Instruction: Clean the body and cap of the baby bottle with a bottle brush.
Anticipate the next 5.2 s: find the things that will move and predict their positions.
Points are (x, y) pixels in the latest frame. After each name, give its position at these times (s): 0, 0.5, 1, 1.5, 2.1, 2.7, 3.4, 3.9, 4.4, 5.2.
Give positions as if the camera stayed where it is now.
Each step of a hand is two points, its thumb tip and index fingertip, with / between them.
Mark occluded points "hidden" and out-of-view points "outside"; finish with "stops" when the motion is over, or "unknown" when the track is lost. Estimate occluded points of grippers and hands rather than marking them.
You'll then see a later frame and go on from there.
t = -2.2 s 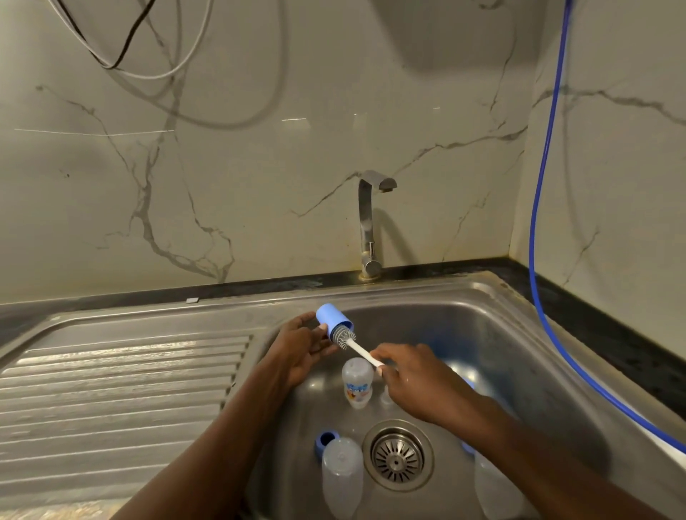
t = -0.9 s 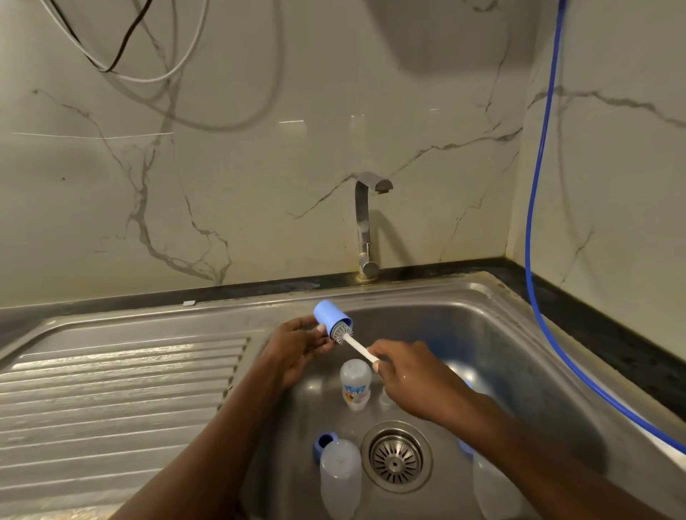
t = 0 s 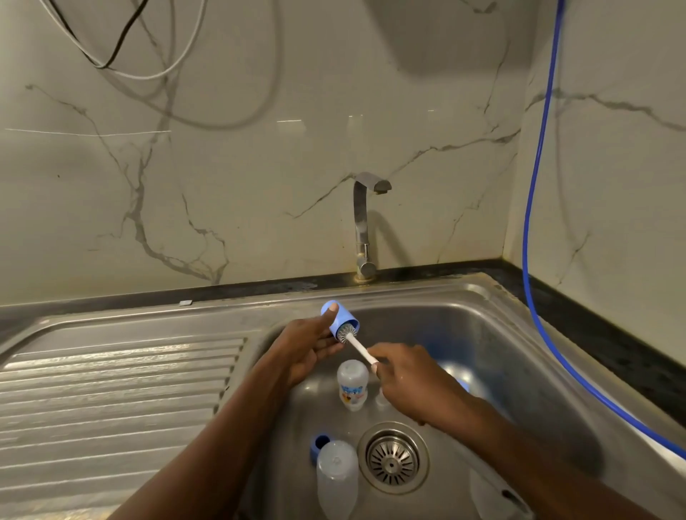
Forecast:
blue bottle cap: (341, 317) (326, 296) (313, 285) (330, 301) (338, 310) (337, 306) (339, 304) (328, 295) (323, 291) (313, 292)
grey and white bottle brush: (374, 361) (370, 351) (391, 377) (392, 385) (380, 367) (376, 358) (377, 358) (390, 379) (389, 379) (396, 380)
left hand: (337, 309)/(340, 322) (322, 313)/(324, 306) (310, 291)/(336, 292) (329, 298)/(342, 308) (336, 301)/(345, 316) (329, 318)/(338, 310) (331, 314)/(338, 307) (324, 296)/(346, 307) (315, 291)/(340, 293) (303, 285)/(328, 293)
right hand: (376, 360)/(364, 361) (369, 344)/(352, 353) (359, 340)/(335, 331) (367, 349)/(345, 342) (376, 355)/(362, 362) (378, 351)/(369, 357) (376, 348)/(369, 352) (361, 343)/(340, 339) (358, 344)/(337, 333) (364, 347)/(338, 346)

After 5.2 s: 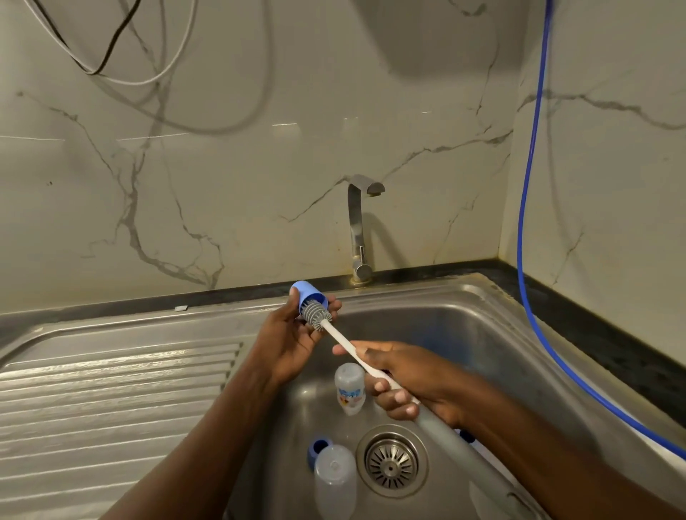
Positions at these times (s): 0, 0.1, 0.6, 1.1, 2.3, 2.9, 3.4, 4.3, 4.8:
blue bottle cap: (309, 295) (293, 302) (299, 309) (335, 322) (317, 315) (331, 320) (327, 305) (334, 308) (318, 308)
grey and white bottle brush: (392, 383) (394, 402) (382, 370) (394, 361) (374, 363) (392, 361) (391, 354) (393, 350) (388, 354)
left hand: (298, 289)/(324, 296) (290, 294)/(307, 301) (301, 299)/(307, 303) (344, 314)/(346, 317) (311, 313)/(313, 314) (340, 313)/(333, 311) (321, 302)/(326, 305) (333, 305)/(330, 305) (318, 303)/(313, 305)
right hand: (359, 350)/(334, 349) (358, 364)/(335, 360) (369, 356)/(361, 371) (378, 338)/(364, 344) (368, 351)/(360, 366) (378, 341)/(367, 354) (377, 338)/(363, 346) (379, 332)/(377, 344) (372, 341)/(373, 358)

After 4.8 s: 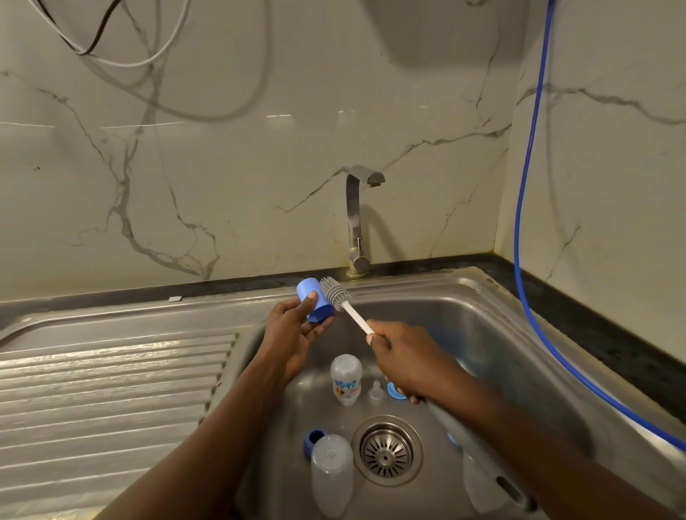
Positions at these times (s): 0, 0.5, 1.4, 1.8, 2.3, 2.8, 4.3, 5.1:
blue bottle cap: (315, 299) (320, 297) (329, 295) (317, 300) (340, 297) (311, 300) (339, 305) (340, 302)
grey and white bottle brush: (386, 345) (386, 342) (394, 338) (388, 347) (401, 339) (382, 359) (395, 342) (398, 339)
left hand: (316, 294)/(310, 297) (316, 292)/(319, 292) (322, 289)/(330, 292) (319, 293)/(319, 295) (338, 293)/(343, 290) (313, 293)/(316, 297) (341, 300)/(341, 300) (337, 300)/(340, 295)
right hand: (371, 331)/(371, 349) (374, 327)/(375, 344) (380, 321)/(372, 332) (374, 333)/(371, 347) (388, 321)/(378, 335) (366, 339)/(360, 351) (380, 324)/(366, 329) (383, 321)/(371, 329)

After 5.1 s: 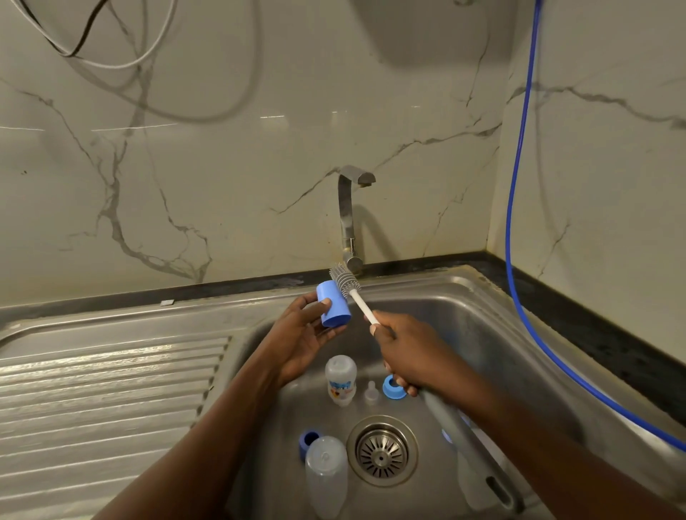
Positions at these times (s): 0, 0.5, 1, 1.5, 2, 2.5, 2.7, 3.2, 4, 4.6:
blue bottle cap: (333, 303) (303, 306) (330, 304) (307, 308) (328, 305) (326, 316) (312, 312) (312, 311) (311, 311) (316, 319)
grey and white bottle brush: (391, 339) (379, 358) (388, 342) (377, 358) (388, 344) (389, 344) (380, 355) (382, 358) (382, 356) (423, 350)
left hand: (330, 301)/(333, 296) (305, 295)/(310, 300) (327, 299)/(337, 301) (303, 300)/(309, 301) (335, 300)/(335, 300) (332, 327)/(328, 305) (322, 327)/(315, 303) (319, 324)/(313, 302) (318, 325)/(310, 303) (324, 326)/(313, 303)
right hand: (376, 322)/(364, 330) (366, 341)/(358, 357) (372, 325)/(359, 333) (361, 340)/(348, 344) (373, 326)/(360, 332) (374, 328)/(360, 333) (364, 338)/(357, 345) (366, 341)/(358, 351) (368, 339)/(358, 349) (392, 310)/(379, 301)

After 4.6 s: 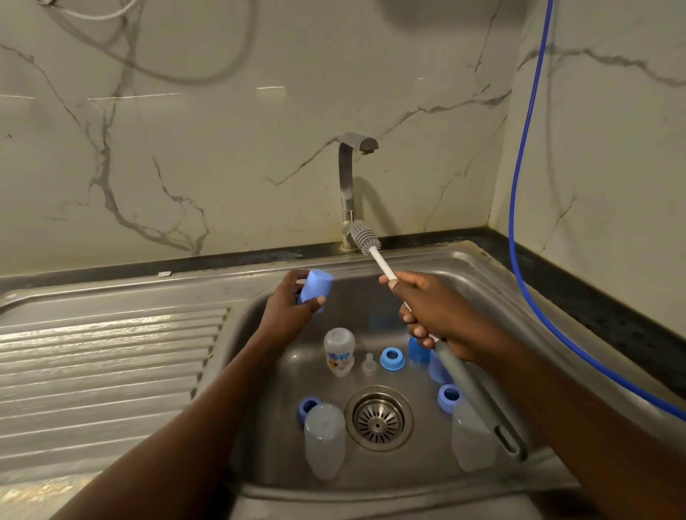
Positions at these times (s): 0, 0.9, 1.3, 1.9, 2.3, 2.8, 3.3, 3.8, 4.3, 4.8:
blue bottle cap: (315, 288) (307, 367) (308, 372) (313, 377) stops
grey and white bottle brush: (422, 321) (428, 352) (427, 354) (426, 354) (425, 353) (441, 308) (449, 294) (444, 293) (433, 295) (418, 318)
plain clear baby bottle: (472, 437) (472, 437) (472, 437) (472, 437) (472, 437) (472, 437) (472, 437) (481, 424) (332, 290) (276, 281)
left hand: (323, 298)/(312, 275) (310, 373)/(298, 333) (313, 379)/(302, 338) (314, 383)/(304, 347) (315, 384)/(305, 349) (320, 352)/(300, 314) (465, 435)/(494, 384) (476, 431)/(494, 393) (330, 271)/(315, 266) (269, 269)/(257, 274)
right hand: (392, 281)/(379, 272) (389, 313)/(380, 318) (387, 319)/(378, 323) (387, 320)/(378, 327) (386, 323)/(378, 328) (419, 295)/(411, 300) (428, 288)/(426, 285) (430, 293)/(425, 287) (407, 286)/(397, 276) (389, 317)/(386, 321)

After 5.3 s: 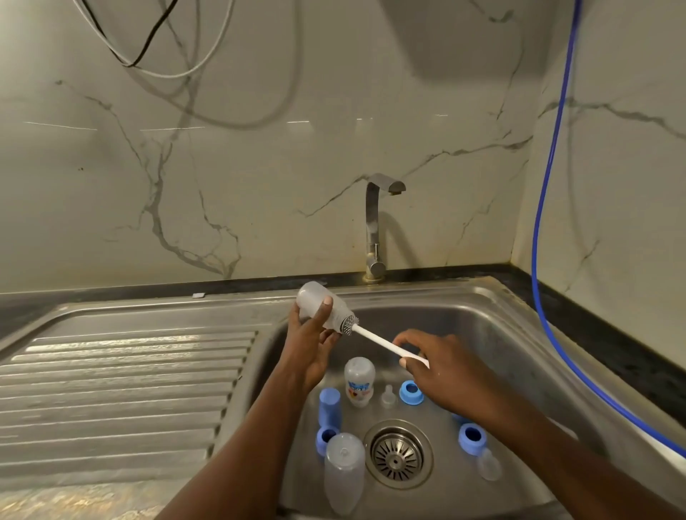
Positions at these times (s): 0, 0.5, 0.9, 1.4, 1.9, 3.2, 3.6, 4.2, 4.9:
grey and white bottle brush: (424, 362) (404, 359) (413, 383) (419, 376) (402, 353) (383, 363) (392, 357) (409, 379) (410, 380)
plain clear baby bottle: (325, 307) (327, 299) (327, 295) (325, 272) (319, 292) (322, 310) (333, 301) (332, 288) (329, 281)
left hand: (329, 301)/(311, 295) (329, 297)/(342, 312) (327, 301)/(348, 312) (321, 295)/(348, 295) (333, 299)/(346, 307) (332, 309)/(334, 320) (323, 314)/(334, 318) (328, 311)/(346, 310) (328, 304)/(347, 306)
right hand: (401, 359)/(394, 350) (395, 354)/(399, 374) (386, 352)/(370, 361) (382, 340)/(360, 346) (389, 346)/(396, 350) (385, 357)/(384, 370) (393, 350)/(391, 367) (385, 349)/(374, 369) (382, 345)/(370, 367)

